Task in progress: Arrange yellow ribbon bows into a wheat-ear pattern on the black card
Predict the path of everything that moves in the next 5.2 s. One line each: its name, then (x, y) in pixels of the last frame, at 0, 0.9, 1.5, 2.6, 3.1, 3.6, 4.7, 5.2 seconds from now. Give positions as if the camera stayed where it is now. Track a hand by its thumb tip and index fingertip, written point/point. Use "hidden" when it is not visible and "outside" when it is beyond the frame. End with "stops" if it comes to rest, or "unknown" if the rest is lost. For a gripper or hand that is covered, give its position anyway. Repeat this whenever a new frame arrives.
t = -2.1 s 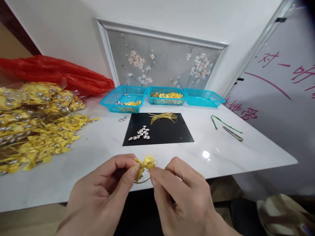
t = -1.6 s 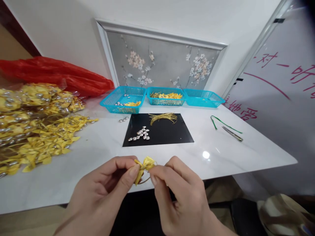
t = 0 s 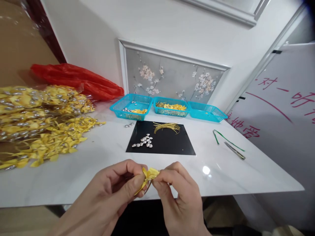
yellow ribbon bow with silver bead and gold loop: (149, 176) (155, 176) (151, 171) (124, 157) (141, 164) (147, 166) (139, 167) (137, 163)
needle with yellow thread: (151, 182) (164, 198) (161, 193) hidden hidden hidden (158, 199) (143, 190)
left hand: (147, 175)/(143, 186) (146, 184)/(144, 177) (142, 178)/(146, 179) (117, 165)/(124, 163) (123, 168)/(130, 167) (133, 175)/(141, 177) (126, 176)/(134, 182) (126, 174)/(133, 175)
right hand: (161, 179)/(153, 188) (161, 170)/(160, 180) (162, 168)/(156, 172) unknown

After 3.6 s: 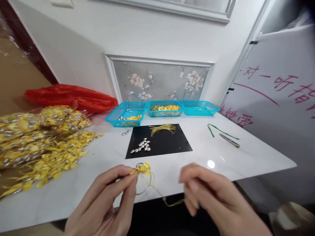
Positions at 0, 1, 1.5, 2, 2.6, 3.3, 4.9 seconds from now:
yellow ribbon bow with silver bead and gold loop: (142, 169) (135, 171) (133, 168) (132, 170) (145, 181) (143, 178) (143, 176)
needle with yellow thread: hidden (153, 196) (140, 191) (128, 218) (149, 207) (175, 204) (156, 201)
left hand: (130, 180)/(137, 180) (124, 181)/(132, 185) (125, 179)/(130, 179) (122, 178)/(129, 178) (126, 188)/(123, 176) (135, 181)/(127, 176) (138, 174)/(133, 170)

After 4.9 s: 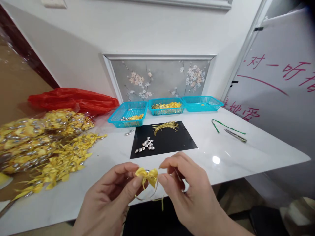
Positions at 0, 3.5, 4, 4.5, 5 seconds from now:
needle with yellow thread: (162, 202) hidden hidden (153, 213) (161, 194)
left hand: (142, 175)/(137, 170) (145, 184)/(148, 186) unknown
right hand: (160, 176)/(159, 177) (158, 191)/(160, 201) (155, 193)/(145, 203) (152, 187)/(140, 187) (164, 177)/(152, 182)

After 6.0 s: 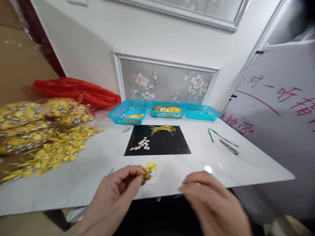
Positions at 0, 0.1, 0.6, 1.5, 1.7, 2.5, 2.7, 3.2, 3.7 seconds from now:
yellow ribbon bow with silver bead and gold loop: (149, 170) (153, 172) (152, 174) (156, 174) (155, 173) (152, 174) (151, 177) (149, 178) (154, 183)
needle with yellow thread: (176, 195) (159, 181) (188, 171) (156, 195) (155, 195) (151, 201) (153, 195) (193, 158) (211, 156)
left hand: (145, 174)/(145, 175) (149, 178)/(150, 178) (148, 175)/(150, 180) (150, 179)/(157, 182) (147, 178)/(157, 178) (148, 180)/(156, 183) (147, 180)/(152, 181) (143, 175)/(145, 179) (146, 184)/(145, 186)
right hand: (181, 191)/(172, 197) (170, 185)/(156, 190) (164, 176)/(156, 181) (160, 176)/(154, 180) (160, 176)/(149, 177) (163, 169)/(159, 177) (187, 152)/(187, 157) (219, 144)/(221, 148) (239, 144)/(240, 147)

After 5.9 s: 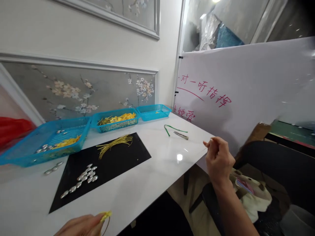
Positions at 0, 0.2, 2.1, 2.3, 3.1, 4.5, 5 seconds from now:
yellow ribbon bow with silver bead and gold loop: hidden (111, 217) hidden (123, 206) (111, 223) (111, 202) (116, 205)
metal thread snips: (181, 136) (181, 136) (181, 136) (183, 137) (133, 211) (171, 152) (172, 156)
right hand: (213, 141)/(211, 139) (218, 143)/(216, 140) (183, 137)/(181, 136) (183, 139)/(183, 138) (142, 205)/(138, 205) (173, 152)/(171, 152) (126, 188)/(120, 204)

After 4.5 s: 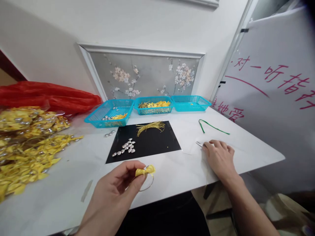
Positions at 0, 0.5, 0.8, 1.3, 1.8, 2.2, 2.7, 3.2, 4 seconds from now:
yellow ribbon bow with silver bead and gold loop: (145, 171) (150, 177) (146, 180) (149, 198) (140, 198) (143, 207) (137, 204) (139, 200) (139, 195)
metal thread snips: (203, 146) (209, 151) stops
left hand: (147, 172)/(143, 168) (151, 180)/(150, 172) (145, 176)/(149, 180) (133, 174)/(146, 180) (144, 199)/(143, 194) (142, 211)/(144, 205) (144, 209)/(145, 204) (126, 206)/(128, 190) (130, 212)/(134, 186)
right hand: (205, 146)/(203, 146) (160, 166)/(153, 177) (157, 171)/(151, 182) (157, 182)/(148, 193) (154, 187)/(143, 201) (154, 190)/(155, 208) (141, 197)/(140, 204) (157, 190)/(149, 179) (143, 180)/(146, 190)

